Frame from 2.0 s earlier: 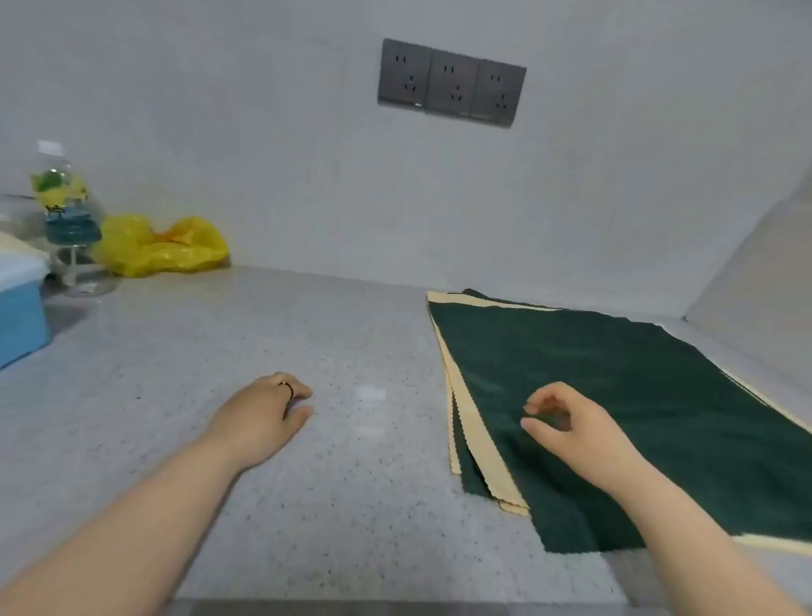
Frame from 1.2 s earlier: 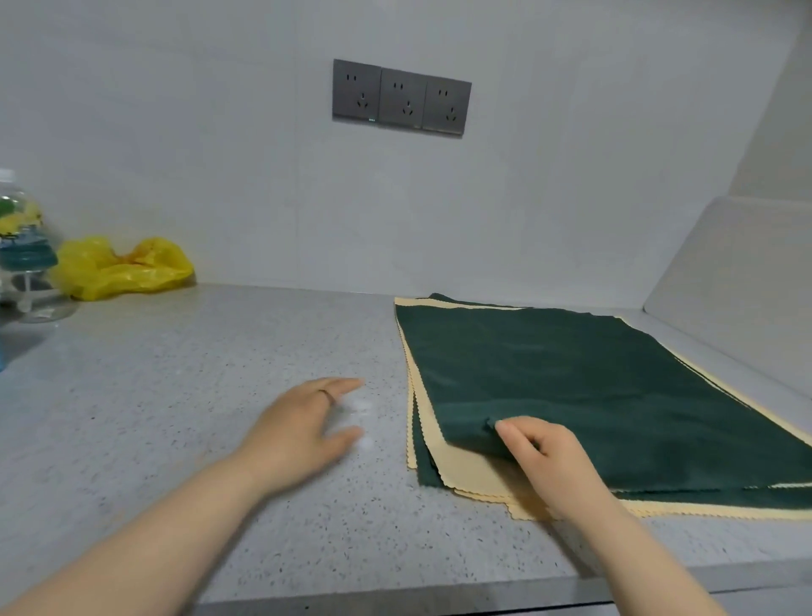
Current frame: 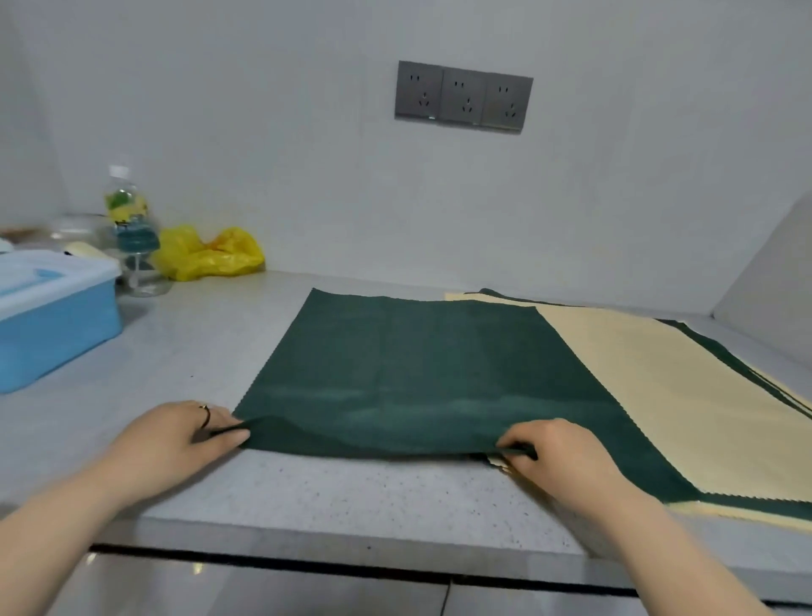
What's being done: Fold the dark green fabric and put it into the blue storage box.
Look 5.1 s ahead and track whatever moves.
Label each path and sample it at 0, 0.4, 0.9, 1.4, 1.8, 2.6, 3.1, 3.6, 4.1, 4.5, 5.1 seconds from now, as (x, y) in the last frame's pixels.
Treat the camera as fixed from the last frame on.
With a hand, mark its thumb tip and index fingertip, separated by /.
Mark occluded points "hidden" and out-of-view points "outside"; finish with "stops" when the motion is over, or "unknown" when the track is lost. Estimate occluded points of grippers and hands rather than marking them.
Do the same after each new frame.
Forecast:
dark green fabric: (425, 378) (371, 391) (388, 393) (382, 376) (385, 375) (390, 365) (383, 368) (384, 379) (373, 389) stops
left hand: (245, 432)/(246, 436) (150, 450)/(93, 487) (200, 383)/(163, 406) (231, 347)/(207, 359) (240, 340)/(216, 354) (364, 395)/(360, 366) (322, 384)/(299, 357) (286, 377)/(272, 359) (253, 362)/(255, 357) (252, 357)/(249, 357) (360, 359)/(358, 339)
right hand: (502, 433)/(483, 427) (570, 466)/(588, 483) (572, 403)/(570, 402) (538, 371)/(540, 383) (534, 368)/(539, 380) (399, 402)/(391, 371) (455, 398)/(458, 371) (505, 387)/(508, 372) (480, 360)/(477, 359) (480, 349)/(481, 355) (456, 340)/(453, 340)

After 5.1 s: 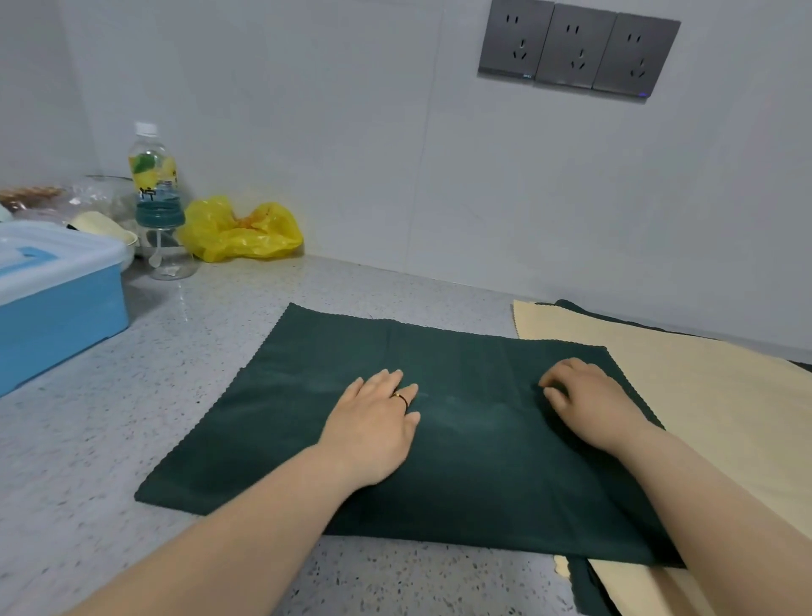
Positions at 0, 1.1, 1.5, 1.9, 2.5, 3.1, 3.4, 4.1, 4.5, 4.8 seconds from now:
dark green fabric: (431, 432) (429, 426) (429, 446) (441, 436) (447, 464) (441, 480) (440, 470) (413, 481) (431, 477) (434, 478)
left hand: (415, 399)/(413, 365) (409, 387)/(396, 322) (303, 304)/(305, 295) (291, 293)/(295, 284) (189, 547)/(228, 506) (226, 500)/(239, 500) (392, 400)/(391, 360) (394, 437)/(391, 389) (325, 425)/(327, 378) (308, 425)/(309, 375)
right hand: (543, 381)/(535, 377) (505, 327)/(511, 329) (525, 369)/(526, 359) (637, 361)/(641, 381) (704, 499)/(654, 456) (715, 532)/(666, 495) (606, 402)/(583, 389) (400, 433)/(430, 394) (563, 434)/(599, 412) (648, 446)/(660, 424)

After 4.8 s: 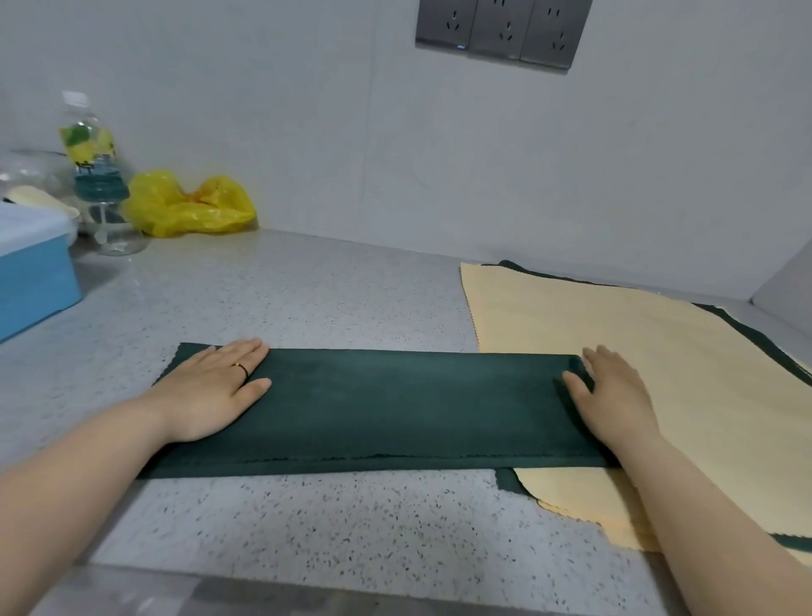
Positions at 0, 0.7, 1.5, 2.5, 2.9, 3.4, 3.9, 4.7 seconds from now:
dark green fabric: (387, 410) (384, 403) (382, 408) (366, 421) (377, 416) (403, 410) (405, 409) (393, 412)
left hand: (270, 373)/(268, 332) (360, 447)/(365, 382) (364, 358)/(355, 320) (281, 383)/(264, 338) (232, 388)/(216, 344) (236, 373)/(229, 337) (226, 345)/(230, 335) (213, 358)/(206, 358)
right hand: (562, 369)/(574, 352) (400, 434)/(384, 430) (401, 460)/(386, 465) (521, 366)/(540, 355) (449, 358)/(459, 314) (306, 469)/(310, 393) (325, 476)/(315, 483) (310, 469)/(302, 406)

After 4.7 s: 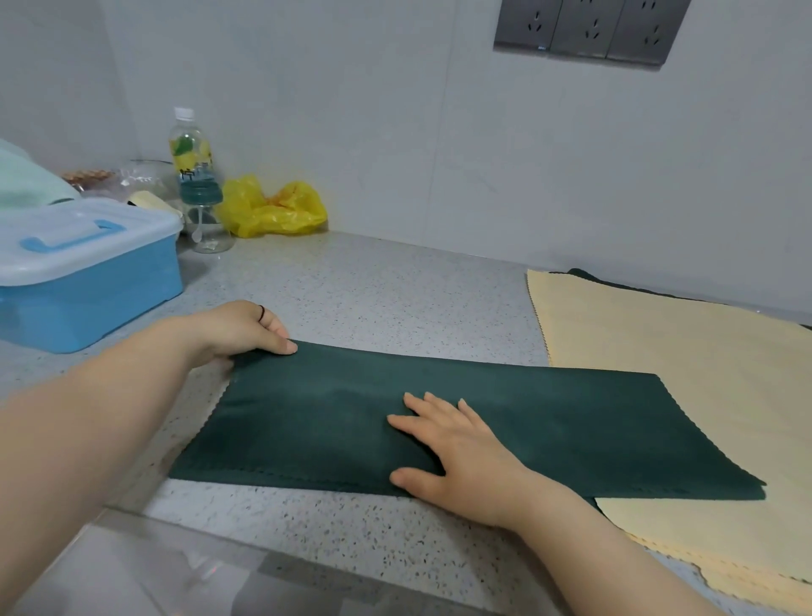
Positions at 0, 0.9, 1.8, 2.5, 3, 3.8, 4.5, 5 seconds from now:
dark green fabric: (463, 419) (507, 418) (531, 432) (536, 435) (538, 438) (491, 415) (470, 429) (451, 428)
left hand: (294, 352)/(289, 351) (364, 263)/(358, 274) (529, 388)/(511, 409) (550, 492)/(532, 393) (546, 458)/(511, 366) (435, 405)/(427, 353) (388, 406)/(416, 365) (393, 377)/(413, 342)
right hand: (383, 467)/(375, 404) (384, 448)/(392, 379) (569, 412)/(568, 378) (629, 380)/(644, 360) (641, 377)/(646, 385) (464, 315)/(462, 318) (502, 358)/(487, 347) (458, 397)/(462, 364)

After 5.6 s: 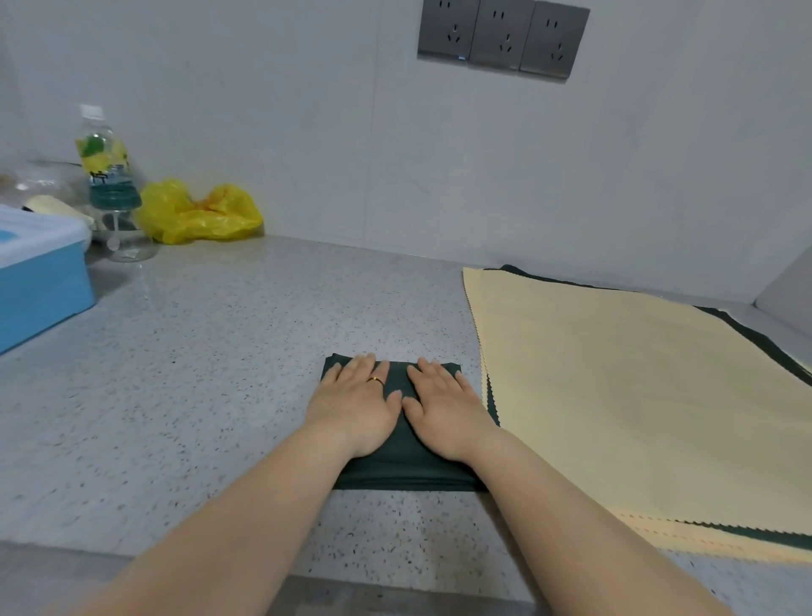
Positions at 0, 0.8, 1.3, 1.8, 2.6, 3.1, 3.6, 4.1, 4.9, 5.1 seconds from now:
dark green fabric: (400, 432) (395, 417) (390, 456) (391, 488) (397, 448) (412, 445) (408, 441) (407, 441) (390, 444) (389, 450)
left hand: (395, 381)/(382, 346) (381, 393)/(357, 351) (352, 467)/(332, 412) outside/(344, 525) (335, 418)/(307, 456) (378, 385)/(387, 368) (369, 376)/(383, 371) (403, 417)/(401, 370) (375, 426)/(373, 403) (370, 444)/(362, 428)
right hand: (402, 392)/(406, 359) (354, 512)/(362, 427) outside/(409, 446) (463, 522)/(435, 485) (475, 421)/(487, 440) (471, 425)/(486, 440) (466, 402)/(474, 421) (425, 406)/(420, 358) (412, 429)/(433, 380) (408, 433)/(440, 368)

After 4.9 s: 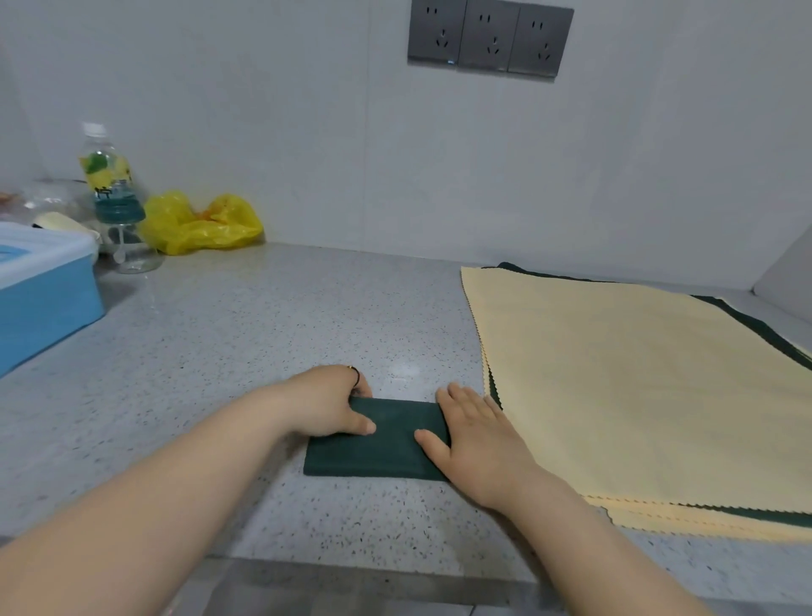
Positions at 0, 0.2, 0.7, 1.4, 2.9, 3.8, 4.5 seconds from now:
dark green fabric: (393, 438) (392, 444) (384, 412) (321, 345) (367, 406) stops
blue storage box: (46, 310) (46, 310) (46, 310) (28, 296) (239, 338) (221, 332) (214, 302)
white box lid with blue handle: (38, 249) (38, 249) (38, 249) outside (230, 278) (206, 269) (388, 285)
left hand: (378, 421)/(375, 400) (373, 439)/(366, 424) (356, 408)/(338, 395) (35, 291)/(0, 245) (146, 277)/(158, 280) (160, 308)/(147, 268) (142, 320)/(139, 270)
right hand: (414, 423)/(433, 375) (410, 427)/(439, 363) (423, 358)/(404, 379) (368, 306)/(352, 308) (329, 266)/(341, 249) (237, 250)/(236, 246) (415, 272)/(409, 277)

